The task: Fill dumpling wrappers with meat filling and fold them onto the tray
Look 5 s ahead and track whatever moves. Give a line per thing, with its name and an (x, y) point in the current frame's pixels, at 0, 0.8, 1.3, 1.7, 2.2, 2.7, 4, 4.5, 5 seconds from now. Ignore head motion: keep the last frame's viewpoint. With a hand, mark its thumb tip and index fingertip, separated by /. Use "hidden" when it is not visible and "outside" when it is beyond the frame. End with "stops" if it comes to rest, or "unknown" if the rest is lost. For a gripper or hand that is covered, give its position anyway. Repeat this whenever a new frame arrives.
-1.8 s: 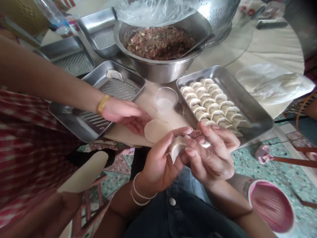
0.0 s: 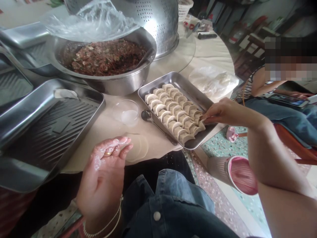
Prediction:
round dumpling wrapper: (137, 147) (137, 147) (137, 147) (137, 147) (137, 147) (137, 147) (137, 147) (137, 147) (126, 149)
left hand: (90, 154)/(113, 144) (89, 155)/(112, 147) (89, 157)/(110, 149) (93, 156)/(113, 149) (92, 157)/(112, 148) (91, 158)/(111, 148) (95, 146)/(98, 138) (127, 145)/(125, 136) (127, 151)/(125, 143)
right hand: (204, 121)/(203, 121) (207, 117)/(204, 114) (195, 105)/(190, 105) (191, 102)/(186, 102) (179, 95)/(176, 95) (171, 87)/(169, 88) (207, 108)/(196, 106) (145, 167)/(133, 164) (130, 144)/(124, 142)

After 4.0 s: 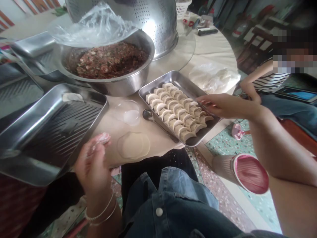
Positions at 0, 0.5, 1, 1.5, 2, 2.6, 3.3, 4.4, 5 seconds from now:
round dumpling wrapper: (135, 145) (135, 145) (128, 148) (125, 157) (133, 159) (123, 150) (123, 147) (128, 152) (133, 148)
metal spoon: (142, 61) (142, 61) (142, 61) (142, 61) (142, 61) (142, 61) (142, 61) hidden (113, 48)
left hand: (100, 145)/(102, 137) (130, 144)/(128, 135) (129, 149)/(128, 141) (117, 157)/(120, 135) (121, 145)/(122, 142) (100, 151)/(112, 135) (101, 148)/(112, 133) (110, 149)/(119, 134) (115, 143)/(126, 132)
right hand: (207, 106)/(196, 104) (146, 164)/(135, 161) (132, 143)/(127, 141) (125, 156)/(105, 154) (141, 157)/(117, 152) (140, 110)/(141, 114) (170, 147)/(158, 140) unknown

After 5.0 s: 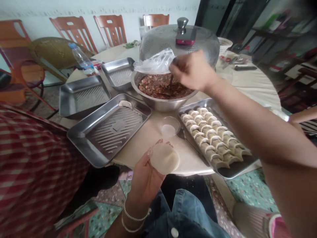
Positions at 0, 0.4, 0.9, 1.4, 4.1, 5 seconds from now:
round dumpling wrapper: (163, 159) (164, 158) (164, 158) (159, 154) (177, 159) (156, 157)
metal spoon: (172, 78) (171, 74) (172, 81) (182, 78) (200, 88) (190, 98)
left hand: (153, 149)/(160, 141) (153, 149)/(161, 141) (153, 149)/(162, 140) (147, 147)/(155, 138) (165, 149)/(178, 141) (142, 150)/(157, 140)
right hand: (170, 71)/(180, 77) (174, 67)/(174, 71) (172, 72)/(176, 77) (193, 67)/(194, 70) (203, 91)/(200, 88) (175, 152)/(169, 128)

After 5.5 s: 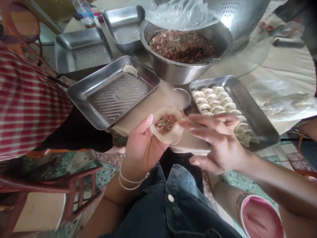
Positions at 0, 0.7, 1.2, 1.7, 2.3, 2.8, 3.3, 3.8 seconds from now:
round dumpling wrapper: (167, 125) (160, 124) (170, 130) (164, 128) (159, 128) (169, 127) (172, 133) (180, 141)
left hand: (152, 115)/(171, 106) (145, 117)/(160, 107) (156, 119)/(173, 113) (149, 116)/(172, 110) (139, 117)/(161, 110) (152, 115)/(178, 112) (152, 116)/(179, 114) (160, 120)/(190, 123)
right hand: (188, 164)/(186, 136) (192, 145)/(183, 116) (184, 134)/(175, 109) (183, 134)/(174, 108) (171, 112)/(171, 98) (173, 185)/(163, 143) (190, 181)/(186, 163) (191, 159)/(191, 161)

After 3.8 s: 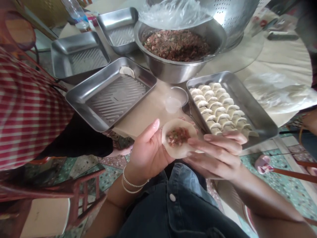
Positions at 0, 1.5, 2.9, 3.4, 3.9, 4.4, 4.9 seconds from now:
round dumpling wrapper: (179, 138) (178, 136) (172, 134) (170, 140) (175, 129) (174, 133) (173, 129)
left hand: (159, 119)/(188, 120) (162, 129)/(191, 121) (185, 142)/(176, 111) (186, 144)/(188, 123) (170, 128)/(175, 122) (176, 131)/(175, 127) (166, 121)/(175, 122)
right hand: (191, 156)/(192, 158) (187, 132)/(190, 129) (179, 134)/(174, 125) (174, 144)/(172, 136) (173, 160)/(180, 119) (165, 163)/(180, 121) (161, 164)/(183, 122)

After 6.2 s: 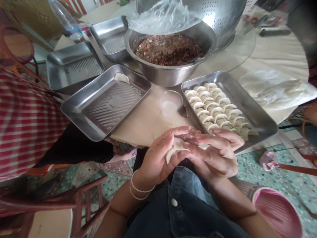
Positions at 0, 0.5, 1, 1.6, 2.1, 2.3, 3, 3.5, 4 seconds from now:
round dumpling wrapper: (176, 147) (176, 155) (188, 148) (221, 82) stops
round dumpling wrapper: (161, 134) (161, 134) (161, 134) (161, 134) (161, 134) (161, 134) (161, 134) (167, 138) (167, 136)
left hand: (172, 133)/(189, 129) (169, 134)/(198, 145) (170, 128)/(193, 127) (154, 129)/(162, 123) (163, 132)/(161, 122) (164, 132)/(163, 124) (162, 134)/(162, 125) (162, 135)/(163, 126) (157, 135)/(157, 126)
right hand: (186, 152)/(187, 145) (184, 157)/(178, 158) (196, 147)/(191, 142) (220, 78)/(227, 74) (225, 69)/(229, 70) (195, 107)/(197, 110) (170, 130)/(168, 126) (170, 128)/(169, 127) (169, 124)/(169, 126)

